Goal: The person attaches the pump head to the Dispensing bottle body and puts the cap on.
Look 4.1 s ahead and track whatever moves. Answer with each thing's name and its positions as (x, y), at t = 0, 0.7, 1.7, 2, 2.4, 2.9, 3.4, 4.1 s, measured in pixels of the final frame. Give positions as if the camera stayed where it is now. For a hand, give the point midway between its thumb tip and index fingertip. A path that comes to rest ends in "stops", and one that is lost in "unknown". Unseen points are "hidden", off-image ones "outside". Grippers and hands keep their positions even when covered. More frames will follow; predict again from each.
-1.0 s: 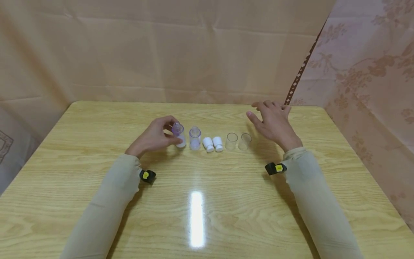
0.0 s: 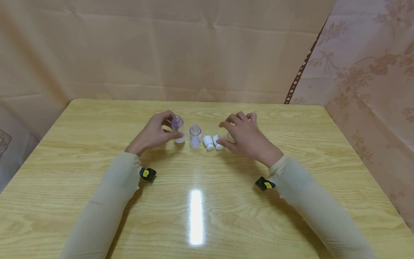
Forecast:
clear bottle body: (179, 130) (178, 131) (178, 130) (179, 128) (178, 124) (178, 118) (186, 112) (188, 110)
white pump head: (208, 142) (208, 142) (207, 139) (212, 126) (222, 116) (230, 111) (234, 108) (234, 106)
left hand: (182, 129) (182, 129) (182, 129) (182, 127) (182, 122) (183, 115) (191, 111) (194, 110)
right hand: (219, 135) (209, 144) (207, 141) (212, 129) (222, 118) (230, 112) (231, 109) (231, 106)

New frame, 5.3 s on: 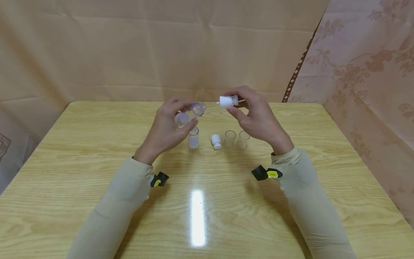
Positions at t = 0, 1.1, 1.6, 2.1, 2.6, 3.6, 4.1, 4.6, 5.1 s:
clear bottle body: (190, 114) (195, 117) (196, 119) (197, 120) (197, 121) stops
white pump head: (228, 101) (225, 103) (223, 105) (221, 108) (219, 110) (217, 112) stops
left hand: (197, 114) (199, 119) (201, 121) (202, 122) stops
right hand: (226, 103) (223, 104) (222, 105) (220, 108) (218, 110) stops

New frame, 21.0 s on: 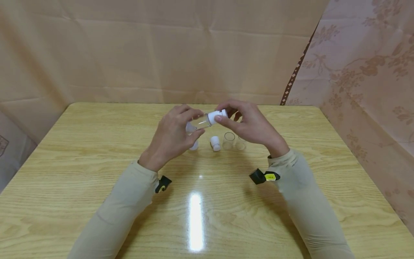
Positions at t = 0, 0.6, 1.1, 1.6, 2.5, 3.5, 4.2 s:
right hand: (216, 116) (215, 118) (215, 117) (219, 116) (228, 124) (228, 134) (226, 139)

